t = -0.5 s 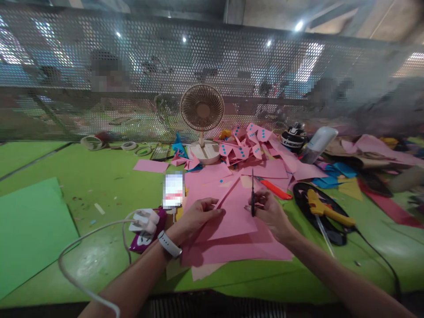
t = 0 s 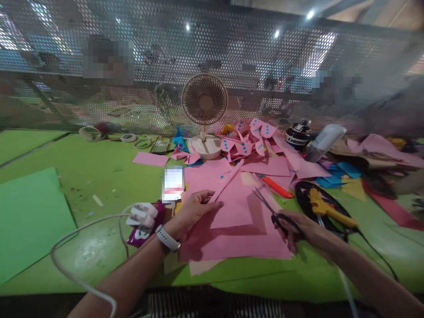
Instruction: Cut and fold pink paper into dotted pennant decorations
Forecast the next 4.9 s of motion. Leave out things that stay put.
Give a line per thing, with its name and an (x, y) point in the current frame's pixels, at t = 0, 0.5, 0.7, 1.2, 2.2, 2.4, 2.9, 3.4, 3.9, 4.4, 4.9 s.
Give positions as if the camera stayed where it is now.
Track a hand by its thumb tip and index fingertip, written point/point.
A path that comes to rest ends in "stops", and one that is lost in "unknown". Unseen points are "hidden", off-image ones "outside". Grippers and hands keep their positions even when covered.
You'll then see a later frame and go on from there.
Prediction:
black-handled scissors: (274, 215) (273, 235) (270, 235) (270, 234) (270, 234) (269, 235) (270, 236) (268, 237) (264, 237) (260, 236) (258, 236)
left hand: (224, 205)/(221, 198) (223, 202)/(220, 196) (223, 203)/(220, 195) (224, 203)/(220, 196) (224, 204)/(221, 197) (223, 204)/(220, 196) (224, 205)/(221, 198) (225, 206)/(221, 201) (225, 209)/(222, 203) (228, 212)/(224, 207) (228, 213)/(224, 209)
right hand: (277, 220)/(279, 229) (277, 244)/(280, 246) (272, 245)/(276, 246) (273, 243)/(276, 245) (270, 244)/(276, 246) (270, 244)/(277, 247) (269, 247)/(278, 248) (268, 250)/(277, 249) (263, 247)/(271, 248) (257, 246)/(265, 247) (255, 245)/(262, 247)

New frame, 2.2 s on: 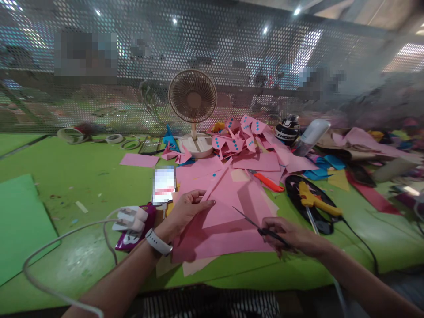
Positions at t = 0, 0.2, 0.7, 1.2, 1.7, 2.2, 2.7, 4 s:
black-handled scissors: (261, 230) (261, 230) (261, 231) (260, 232) (255, 232) (252, 232) stops
folded pink paper sheet: (227, 204) (227, 204) (227, 205) (227, 206) (227, 207) (229, 210) (228, 211) (229, 214)
left hand: (215, 203)/(212, 196) (215, 203)/(212, 195) (215, 204)/(212, 197) (216, 205)/(213, 200) (217, 208)/(214, 202) (219, 211)/(216, 205) (219, 212)/(216, 207) (220, 214)/(219, 210)
right hand: (261, 239)/(267, 240) (261, 239)/(268, 241) (261, 242)/(270, 242) (260, 245)/(268, 243) (255, 243)/(263, 243) (249, 242)/(257, 242) (247, 242)/(254, 242) (241, 241)/(249, 241)

